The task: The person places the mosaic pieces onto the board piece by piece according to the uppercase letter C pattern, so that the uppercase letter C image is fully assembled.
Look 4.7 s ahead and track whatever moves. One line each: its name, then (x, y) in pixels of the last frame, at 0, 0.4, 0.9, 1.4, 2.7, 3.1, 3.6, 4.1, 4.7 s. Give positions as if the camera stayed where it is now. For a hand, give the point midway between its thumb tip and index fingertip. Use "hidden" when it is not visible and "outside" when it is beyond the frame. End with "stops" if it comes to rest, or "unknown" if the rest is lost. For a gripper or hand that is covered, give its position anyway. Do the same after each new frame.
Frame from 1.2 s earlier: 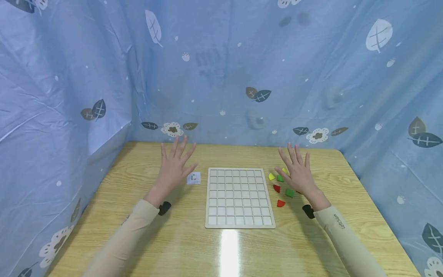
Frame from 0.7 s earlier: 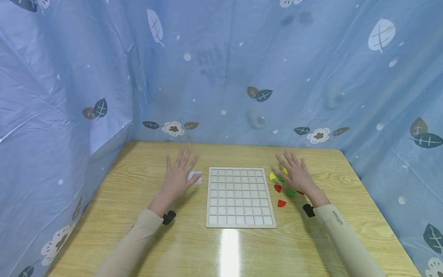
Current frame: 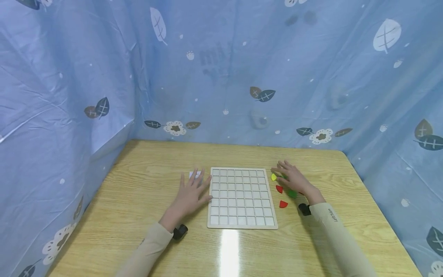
yellow quarter-circle tile: (273, 177) (273, 177) (272, 176) (268, 173) (245, 174) (238, 176) (234, 177) stops
left hand: (212, 188) (212, 195) stops
right hand: (276, 175) (276, 177) (276, 176) (272, 174) (249, 174) (242, 177) (236, 178) stops

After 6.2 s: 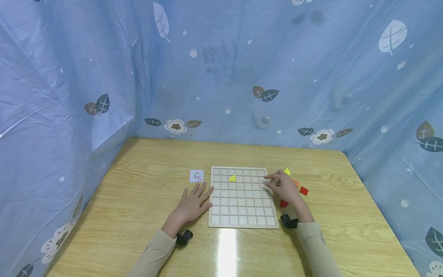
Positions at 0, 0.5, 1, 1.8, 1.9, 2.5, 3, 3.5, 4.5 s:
red square tile: (304, 191) (304, 191) (304, 191) (304, 190) (304, 190) (302, 188) (295, 187) (283, 186) (257, 180)
right hand: (266, 182) (284, 185) (299, 187) (309, 193) (309, 193) (307, 191) (301, 189) (287, 187) (261, 181)

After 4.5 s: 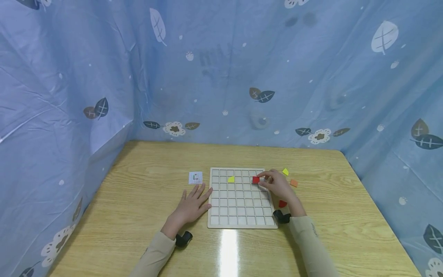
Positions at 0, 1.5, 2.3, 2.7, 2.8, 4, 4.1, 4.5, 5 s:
red square tile: (255, 180) (238, 179) stops
right hand: (259, 181) (241, 181) (249, 178) (257, 177) (261, 176) (284, 172) stops

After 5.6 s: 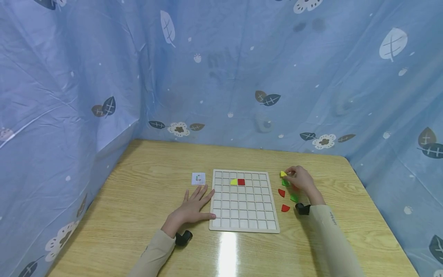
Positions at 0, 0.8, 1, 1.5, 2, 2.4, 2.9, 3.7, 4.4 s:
yellow quarter-circle tile: (283, 174) (272, 177) (267, 178) (259, 180) (252, 182) stops
right hand: (287, 176) (275, 179) (270, 180) (261, 183) (253, 183) (251, 184) (251, 185) (265, 183) (282, 182)

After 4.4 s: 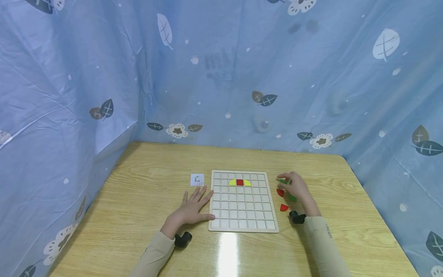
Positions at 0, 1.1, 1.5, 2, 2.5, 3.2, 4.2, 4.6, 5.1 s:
green square tile: (284, 182) (283, 182) (279, 182) (271, 182) (262, 184) (247, 184) (234, 188) stops
right hand: (280, 182) (288, 183) (283, 184) (274, 184) (265, 186) (249, 187) (236, 190) stops

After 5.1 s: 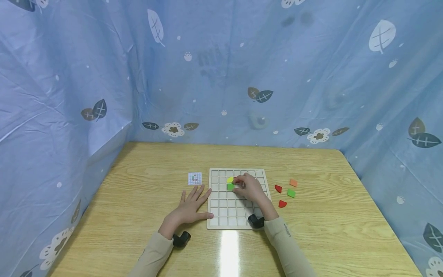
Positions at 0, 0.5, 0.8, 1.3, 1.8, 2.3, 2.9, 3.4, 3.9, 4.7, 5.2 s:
green square tile: (291, 193) (291, 193) (291, 193) (291, 193) (291, 193) (291, 193) (291, 193) (291, 193) (292, 193) (288, 191) (279, 189)
right hand: (234, 188) (236, 188) (241, 189) (252, 189) (262, 190) (275, 191) (288, 192) (294, 193) (296, 195) (292, 193) (284, 191)

